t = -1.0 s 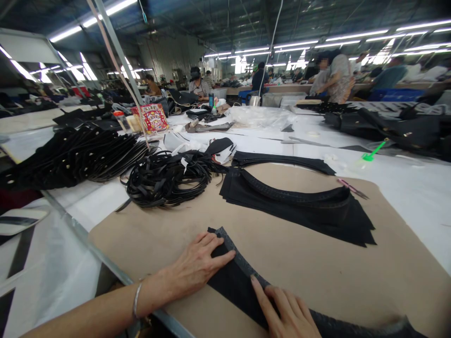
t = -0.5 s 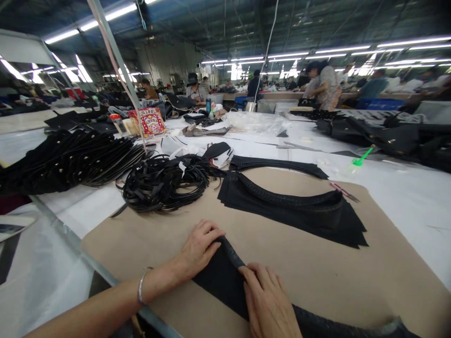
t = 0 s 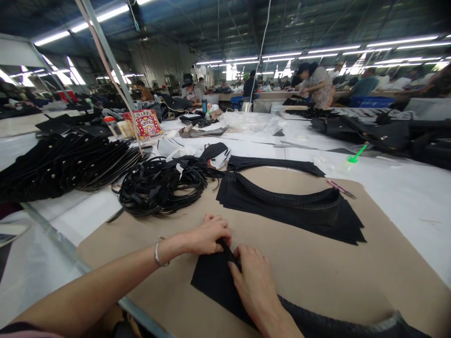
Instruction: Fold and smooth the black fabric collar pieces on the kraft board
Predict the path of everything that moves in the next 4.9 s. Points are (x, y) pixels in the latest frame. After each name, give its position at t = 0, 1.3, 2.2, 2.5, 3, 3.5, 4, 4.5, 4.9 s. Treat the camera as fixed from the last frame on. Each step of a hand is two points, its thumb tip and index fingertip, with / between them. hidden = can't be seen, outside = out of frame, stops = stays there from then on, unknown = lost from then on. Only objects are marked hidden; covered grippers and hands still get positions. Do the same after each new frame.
black fabric collar piece: (292, 317) (282, 314) (282, 312) (281, 310) (279, 310) (280, 307) (281, 304) (249, 316) (238, 310)
left hand: (222, 248)/(226, 248) (210, 251)/(223, 253) (218, 242)/(222, 246) (217, 238)/(222, 246) (213, 238)/(219, 246) (206, 246)/(219, 250) (205, 250)/(219, 250) stops
right hand: (237, 263)/(234, 260) (241, 275)/(225, 254) (230, 260)/(225, 254) (231, 259)/(222, 252) (234, 270)/(222, 251) (232, 265)/(219, 251) (235, 264)/(219, 251) (234, 257)/(220, 245) (233, 262)/(218, 245)

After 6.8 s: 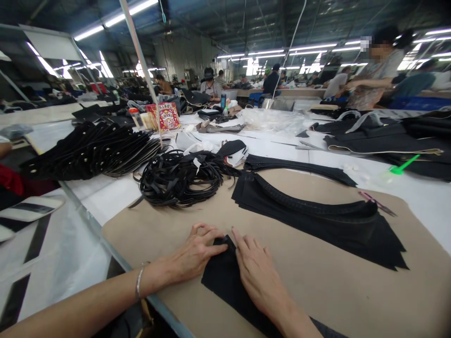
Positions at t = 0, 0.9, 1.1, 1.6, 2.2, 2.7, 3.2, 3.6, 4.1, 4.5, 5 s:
black fabric collar piece: (264, 322) outside outside outside outside outside outside outside outside outside outside
left hand: (211, 248)/(230, 250) (238, 258)/(251, 269) (234, 258)/(249, 269) (233, 262)/(253, 274) (235, 269)/(256, 279) (243, 276)/(260, 282) (246, 284)/(267, 290) (263, 294)/(282, 303) (269, 315)/(291, 314) (271, 314)/(298, 321) outside
right hand: (241, 253)/(232, 233) (259, 281)/(251, 275) (260, 281)/(251, 276) (263, 284)/(253, 283) (274, 296)/(260, 295) (279, 303)/(267, 304) (289, 314)/(279, 317) (292, 316)/(283, 323) (312, 333)/(301, 337) outside outside

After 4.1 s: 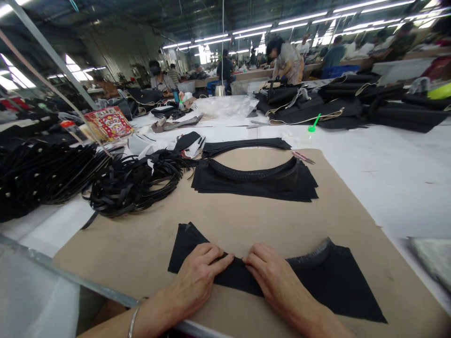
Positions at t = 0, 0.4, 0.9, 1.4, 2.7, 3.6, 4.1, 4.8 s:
black fabric collar piece: (247, 279) (257, 281) (259, 286) (245, 295) (242, 297) (249, 309) (230, 283) (227, 280)
left hand: (219, 266)/(236, 258) (220, 264)/(240, 260) (236, 276)/(253, 270) (220, 275)/(241, 267) (219, 279)/(240, 280) (240, 297)/(258, 289) (252, 308)/(274, 296) (260, 304)/(284, 302)
right hand: (250, 264)/(244, 271) (265, 269)/(258, 276) (266, 276)/(257, 278) (249, 277)/(243, 282) (262, 291)/(258, 297) (280, 302)/(276, 307) (284, 303)/(282, 310) (311, 311)/(302, 314)

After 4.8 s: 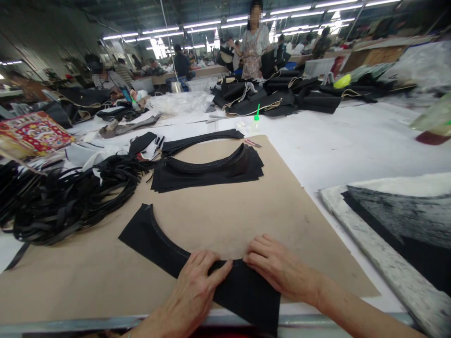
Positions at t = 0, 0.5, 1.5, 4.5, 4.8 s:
black fabric collar piece: (185, 263) (187, 266) (193, 270) (217, 193) (213, 172)
left hand: (215, 272)/(234, 263) (223, 272)/(245, 261) (239, 272)/(257, 261) (166, 190)/(180, 186) (192, 164)/(204, 149)
right hand: (251, 262)/(248, 267) (260, 262)/(259, 268) (284, 263)/(263, 256) (267, 175)/(257, 177) (244, 150)/(243, 150)

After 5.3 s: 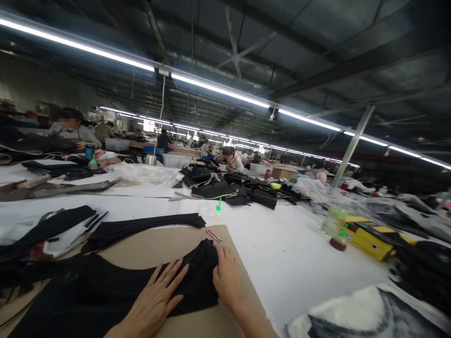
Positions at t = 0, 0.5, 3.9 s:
black fabric collar piece: (123, 293) hidden (126, 318)
black fabric collar piece: (377, 329) outside hidden
right hand: (222, 269)/(212, 247) outside unknown

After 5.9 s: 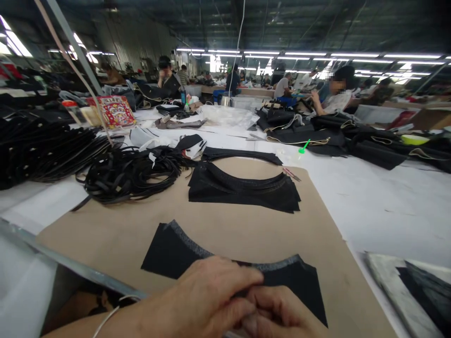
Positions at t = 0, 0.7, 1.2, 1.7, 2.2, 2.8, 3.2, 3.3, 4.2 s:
black fabric collar piece: (243, 266) (233, 276) (233, 280) (225, 273) stops
thin black strip: (246, 269) (233, 286) (233, 299) (234, 292) (228, 267) stops
left hand: (242, 299)/(264, 283) (216, 275)/(219, 281) (219, 291)/(234, 276) (217, 282)/(217, 290) (214, 264)/(216, 265) (214, 260)/(216, 262) stops
right hand: (243, 316)/(242, 330) (251, 283)/(250, 292) (252, 303)/(244, 276) (252, 292)/(255, 306) (244, 267)/(244, 278) (242, 265)/(242, 274) stops

